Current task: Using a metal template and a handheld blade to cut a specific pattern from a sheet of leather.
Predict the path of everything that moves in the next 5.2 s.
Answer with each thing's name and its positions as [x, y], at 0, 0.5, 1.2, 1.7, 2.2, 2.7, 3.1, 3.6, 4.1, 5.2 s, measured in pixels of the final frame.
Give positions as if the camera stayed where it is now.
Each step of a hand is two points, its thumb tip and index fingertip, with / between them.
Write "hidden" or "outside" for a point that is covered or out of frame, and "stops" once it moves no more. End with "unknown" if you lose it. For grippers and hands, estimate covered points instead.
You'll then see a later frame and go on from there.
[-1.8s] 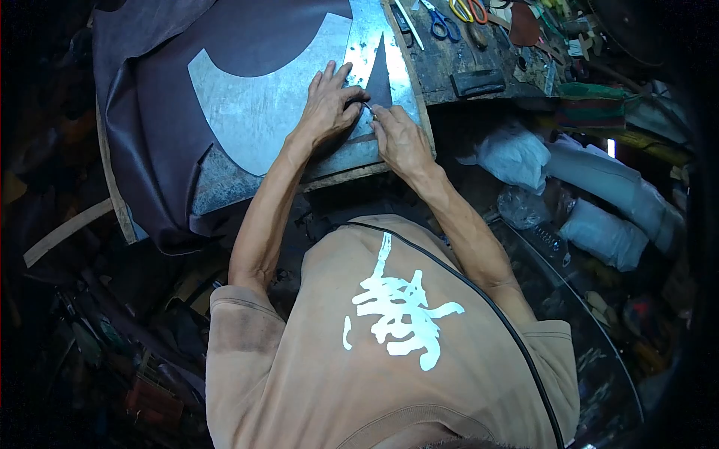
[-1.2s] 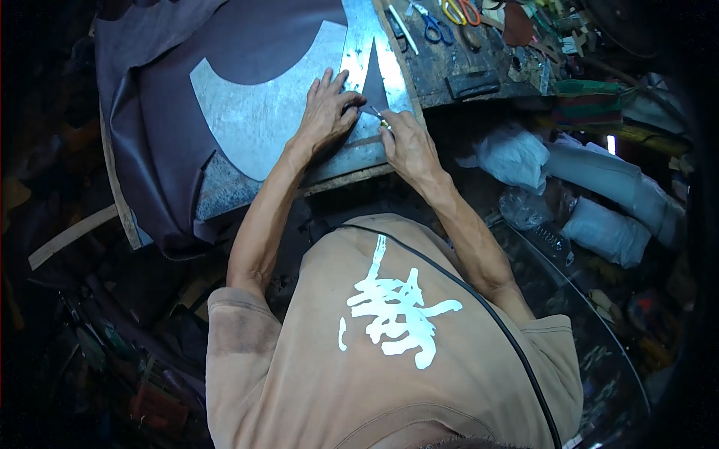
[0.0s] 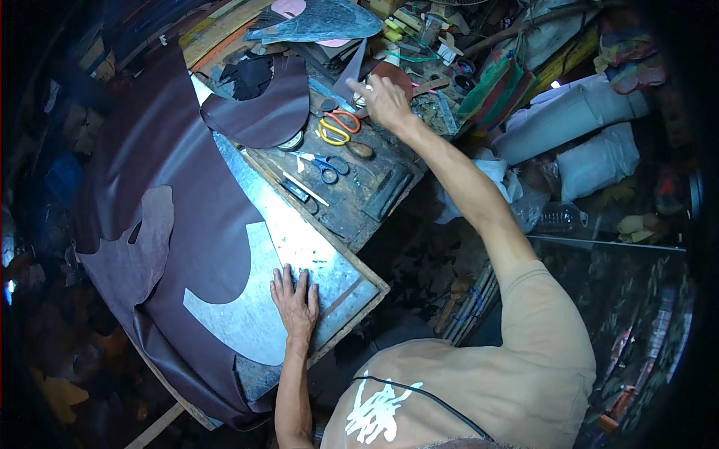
curved metal template: [252, 318] [252, 318] [255, 328] [229, 324] [188, 318] [190, 329] stops
metal-handled cutting knife: [362, 97] [390, 285] [311, 347] [321, 339] [346, 326] [233, 163] [283, 82] [320, 124] [316, 163] [318, 189]
single U-shaped leather piece: hidden hidden hidden [285, 316] [285, 328] [262, 228] [239, 97] [273, 113] [270, 114] hidden
stack of U-shaped leather pieces: [267, 116] [267, 116] [267, 116] [267, 116] [267, 116] [267, 116] [267, 116] [267, 116] [267, 116] [241, 118]
left hand: [313, 287]/[305, 272] [346, 310]/[335, 291] [274, 352]/[250, 336] [212, 340]/[213, 333] [190, 342]/[189, 336] [215, 347]/[197, 356] [215, 352]/[200, 360] [218, 352]/[201, 360] [216, 351]/[199, 360] [213, 356]/[197, 367]
right hand: [370, 101]/[351, 82] [389, 258]/[386, 242] [297, 325]/[307, 294] [306, 294]/[312, 296] [337, 292]/[340, 283] [242, 146]/[241, 135] [273, 54]/[270, 52] [315, 104]/[313, 101] [332, 169]/[327, 153] [268, 100]/[272, 83]

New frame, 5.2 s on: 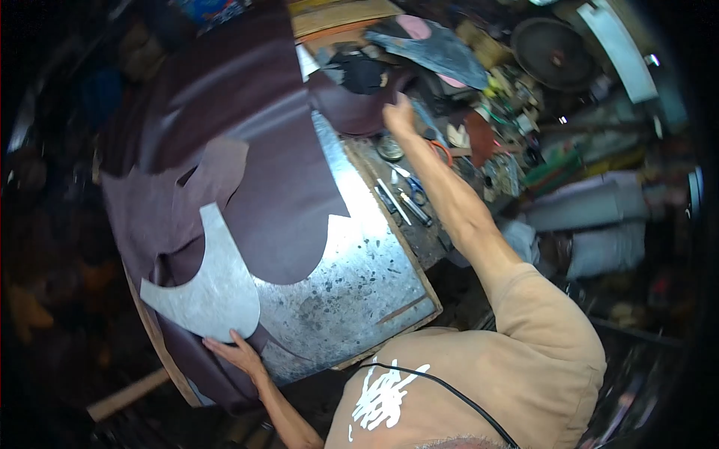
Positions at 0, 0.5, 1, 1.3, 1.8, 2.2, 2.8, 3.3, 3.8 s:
curved metal template: [218, 296] [187, 321] stops
stack of U-shaped leather pieces: [357, 110] [272, 208] [211, 318] [240, 296] [233, 305] [213, 313] [231, 304] [229, 295] [234, 294]
left hand: [230, 330]/[206, 337] [230, 208]/[239, 195] [193, 292]/[210, 268] [218, 300]/[214, 274] [198, 266]/[214, 251] [213, 283]/[211, 271] [179, 280]/[177, 275] [171, 295]/[177, 286] [165, 219]/[168, 203]
right hand: [388, 106]/[394, 92] [277, 160]/[244, 135] [294, 265]/[278, 242] [307, 279]/[299, 260] [297, 275]/[287, 257] [244, 289]/[221, 260] [304, 287]/[300, 265] [296, 281]/[297, 264] [289, 321]/[284, 294]

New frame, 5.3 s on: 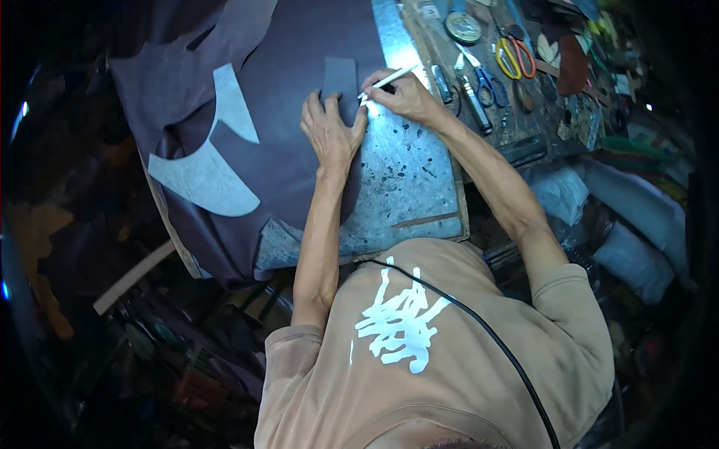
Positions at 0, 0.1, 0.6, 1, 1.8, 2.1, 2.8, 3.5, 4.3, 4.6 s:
white marking pen: [390, 79] [382, 78] [384, 74] [377, 79] [379, 77] [383, 78] [383, 74] [391, 79] [394, 56] [396, 80]
left hand: [361, 112]/[333, 95] [364, 108]/[336, 89] [365, 109]/[338, 89] [341, 107]/[330, 85] [343, 112]/[336, 87] [363, 108]/[333, 87] [366, 107]/[336, 85] [347, 108]/[331, 88] [363, 109]/[333, 83] [350, 111]/[325, 84]
right hand: [370, 92]/[368, 89] [361, 90]/[359, 85] [367, 89]/[365, 93] [354, 90]/[355, 88] [357, 89]/[358, 89] [359, 89]/[357, 86] [362, 88]/[363, 88] [363, 98]/[364, 94] [368, 51]/[361, 44] [372, 73]/[366, 67]

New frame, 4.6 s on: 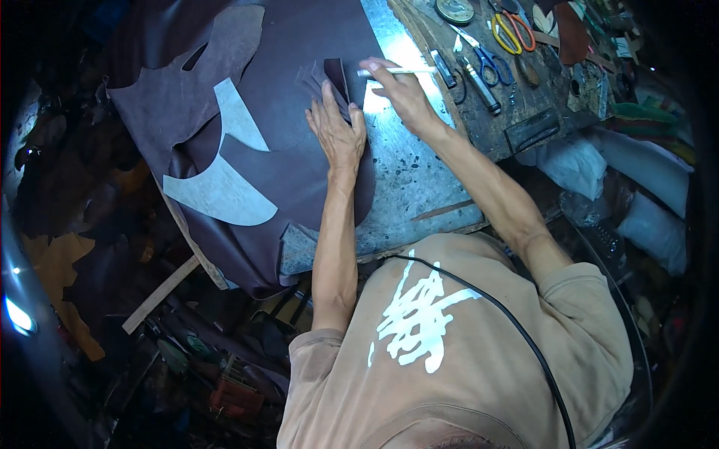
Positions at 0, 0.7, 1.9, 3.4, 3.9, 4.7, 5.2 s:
stack of U-shaped leather pieces: [306, 185] [325, 199] [338, 157] [336, 182] stops
white marking pen: [398, 71] [365, 175] [391, 161] hidden hidden hidden hidden
left hand: [356, 108]/[327, 84] [342, 97]/[306, 75] [334, 110]/[339, 105] [310, 131]/[301, 143] [303, 137]/[294, 150] stops
right hand: [372, 67]/[365, 62] [357, 196]/[359, 181] [375, 169]/[395, 150] unknown

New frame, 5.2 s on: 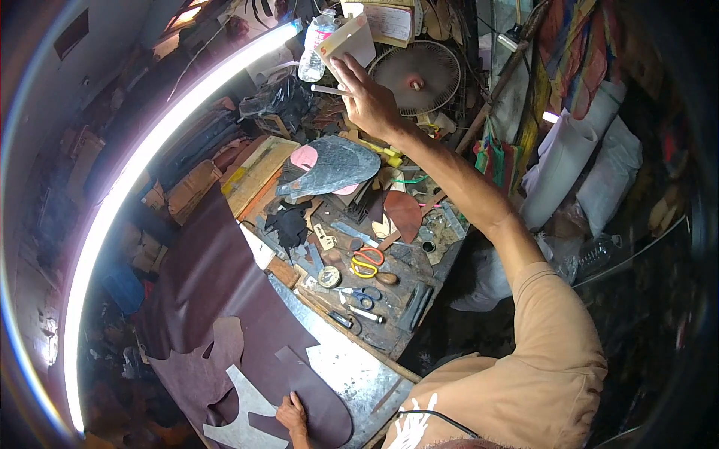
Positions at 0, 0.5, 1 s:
white marking pen: [331, 91] [332, 120] [367, 395]
right hand: [347, 93]/[337, 62] [347, 120]/[337, 89] [361, 410]/[362, 398]

